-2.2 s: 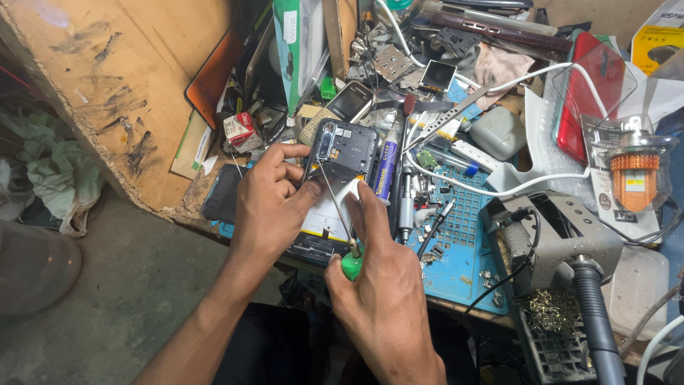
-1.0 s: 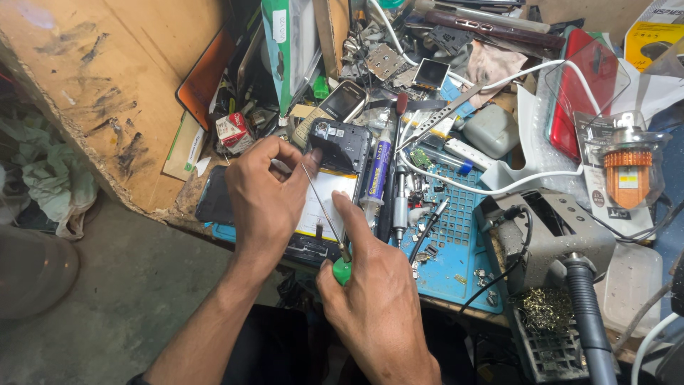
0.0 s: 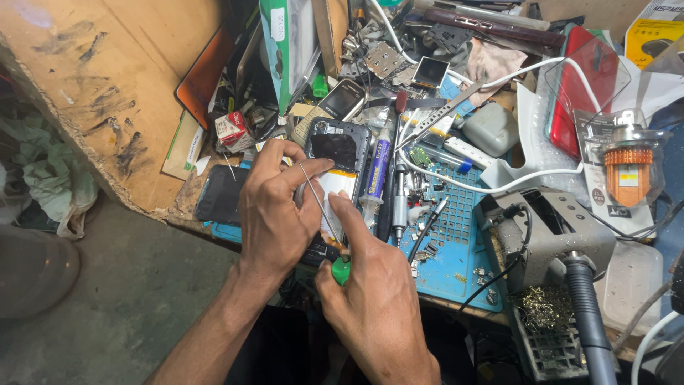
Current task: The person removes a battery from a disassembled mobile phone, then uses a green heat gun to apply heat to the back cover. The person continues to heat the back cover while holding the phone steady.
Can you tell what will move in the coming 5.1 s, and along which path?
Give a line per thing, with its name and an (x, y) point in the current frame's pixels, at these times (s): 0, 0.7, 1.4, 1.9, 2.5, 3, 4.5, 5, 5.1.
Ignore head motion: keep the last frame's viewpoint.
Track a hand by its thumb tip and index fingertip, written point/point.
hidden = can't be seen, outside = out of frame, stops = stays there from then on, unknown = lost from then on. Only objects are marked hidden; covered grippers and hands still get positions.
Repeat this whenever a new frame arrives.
green-handled tool with metal rod: (341, 269) (341, 270) (344, 271) (346, 257) (376, 245) (363, 249) (357, 250) stops
left hand: (314, 178)/(326, 160) (313, 192)/(323, 173) (317, 198)/(326, 175) (310, 197)/(310, 182) (341, 216)/(324, 148) (329, 187)/(323, 153) (321, 172)/(317, 158) (325, 173)/(323, 153) (324, 173)/(324, 154)
right hand: (328, 271)/(339, 189) (331, 271)/(342, 191) (329, 270)/(341, 198) (325, 255)/(352, 178) (344, 225)/(369, 186) (336, 239)/(354, 190) stops

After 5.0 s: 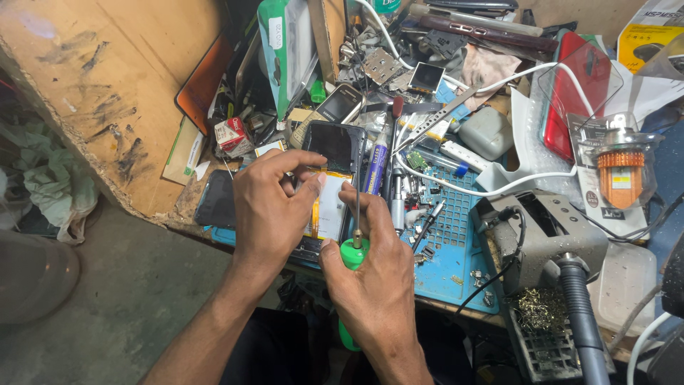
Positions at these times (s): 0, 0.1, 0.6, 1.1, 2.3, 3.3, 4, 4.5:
green-handled tool with metal rod: (354, 253) (354, 253) (355, 252) (355, 252) (354, 252) (369, 248) (358, 252) (356, 252)
left hand: (323, 177)/(321, 157) (322, 177)/(322, 157) (330, 171)/(326, 162) (328, 187)/(321, 172) (324, 189)/(322, 165) (329, 200)/(313, 166) (325, 196)/(315, 173) (324, 191)/(328, 165)
right hand: (328, 242)/(350, 193) (330, 245)/(352, 196) (330, 242)/(352, 193) (330, 241)/(353, 191) (328, 241)/(351, 193) (341, 233)/(358, 191) (334, 241)/(349, 200) (333, 240)/(347, 198)

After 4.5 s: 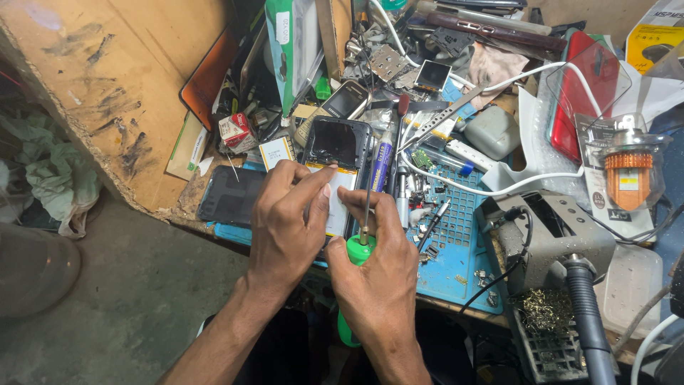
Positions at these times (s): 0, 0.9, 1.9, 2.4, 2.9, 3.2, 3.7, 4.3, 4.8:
green-handled tool with metal rod: (360, 250) (363, 248) (362, 248) (364, 248) (386, 242) stops
left hand: (328, 189)/(333, 163) (328, 191)/(335, 163) (328, 192)/(338, 171) (336, 198)/(336, 165) (331, 195)/(343, 166) (334, 193)/(340, 169) (334, 183)/(332, 165) (339, 172)/(337, 163) (337, 167)/(328, 162)
right hand: (337, 238)/(352, 196) (337, 234)/(353, 197) (336, 234)/(354, 198) (336, 228)/(353, 195) (357, 201)/(372, 188) stops

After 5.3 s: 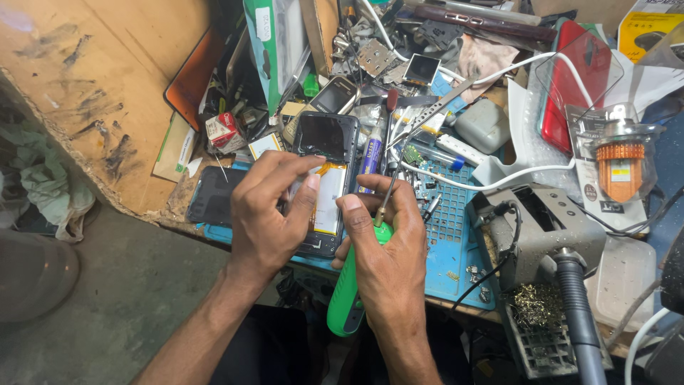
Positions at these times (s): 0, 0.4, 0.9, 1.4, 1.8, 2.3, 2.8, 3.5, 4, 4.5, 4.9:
left hand: (316, 177)/(320, 158) (320, 188)/(325, 164) (299, 167)/(280, 100) (297, 194)/(317, 169) (295, 204)/(317, 179) (272, 161)/(283, 139) (295, 180)/(304, 157) (309, 139)/(308, 132) (298, 140)/(309, 125) (291, 155)/(275, 139) (301, 164)/(304, 144)
right hand: (345, 196)/(359, 182) (346, 196)/(360, 182) (346, 198)/(358, 183) (344, 198)/(356, 184) (344, 197)/(356, 184) (344, 198)/(356, 186) (340, 200)/(350, 190) stops

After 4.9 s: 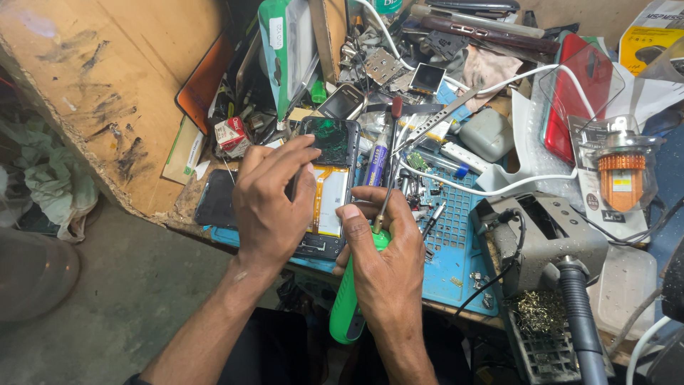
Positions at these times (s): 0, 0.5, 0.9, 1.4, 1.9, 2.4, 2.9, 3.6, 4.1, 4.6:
green-handled tool with metal rod: (378, 242) (377, 243) (378, 242) (372, 244) (350, 250) (373, 253) (381, 255) (382, 252) (366, 255) (294, 288)
black phone back cover: (217, 199) (217, 199) (217, 199) (217, 199) (217, 199) (217, 199) (217, 199) (217, 199) (246, 206) (246, 205)
left hand: (310, 169)/(314, 151) (300, 149)/(300, 119) (309, 165)/(318, 151) (317, 205)/(316, 187) (296, 175)/(292, 165) (309, 184)/(305, 167) (330, 185)/(316, 174) (321, 181)/(318, 168) (220, 201)/(200, 175) (208, 193)/(201, 172)
right hand: (344, 207)/(354, 195) (346, 208)/(353, 195) (344, 208)/(354, 196) (342, 213)/(352, 197) (325, 224)/(338, 196) (350, 222)/(352, 209) (363, 219)/(362, 210) (362, 218)/(363, 209) (341, 227)/(344, 215) (271, 269)/(284, 229)

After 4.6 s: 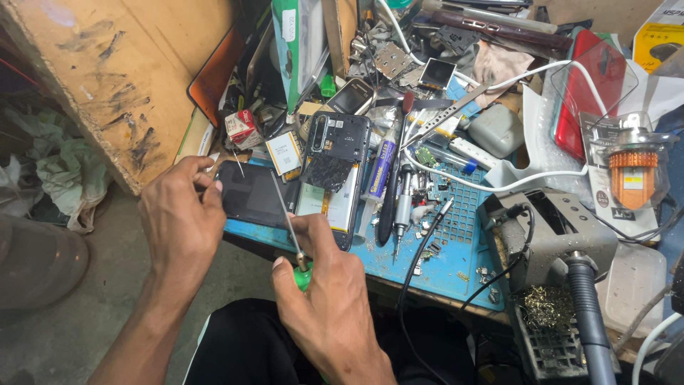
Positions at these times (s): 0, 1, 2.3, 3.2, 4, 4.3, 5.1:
green-handled tool with metal rod: (302, 278) (311, 272) (318, 271) (373, 255) (413, 253) (416, 250) (410, 249)
disassembled phone with exposed battery: (330, 181) (330, 181) (330, 181) (330, 181) (335, 169) (334, 171) (290, 141)
black phone back cover: (256, 195) (253, 197) (182, 186) (361, 194) (393, 190) (396, 192) (383, 195)
left hand: (218, 184)/(211, 163) (247, 166)/(234, 149) (153, 131)/(149, 121) (296, 188)/(301, 181) (318, 188)/(298, 170) (317, 182)/(310, 160) (258, 119)/(265, 109)
right hand: (280, 259)/(293, 220) (291, 259)/(304, 229) (297, 254)/(310, 223) (344, 216)/(354, 218) (382, 214)/(403, 210) (384, 210)/(403, 204) (379, 216)/(395, 203)

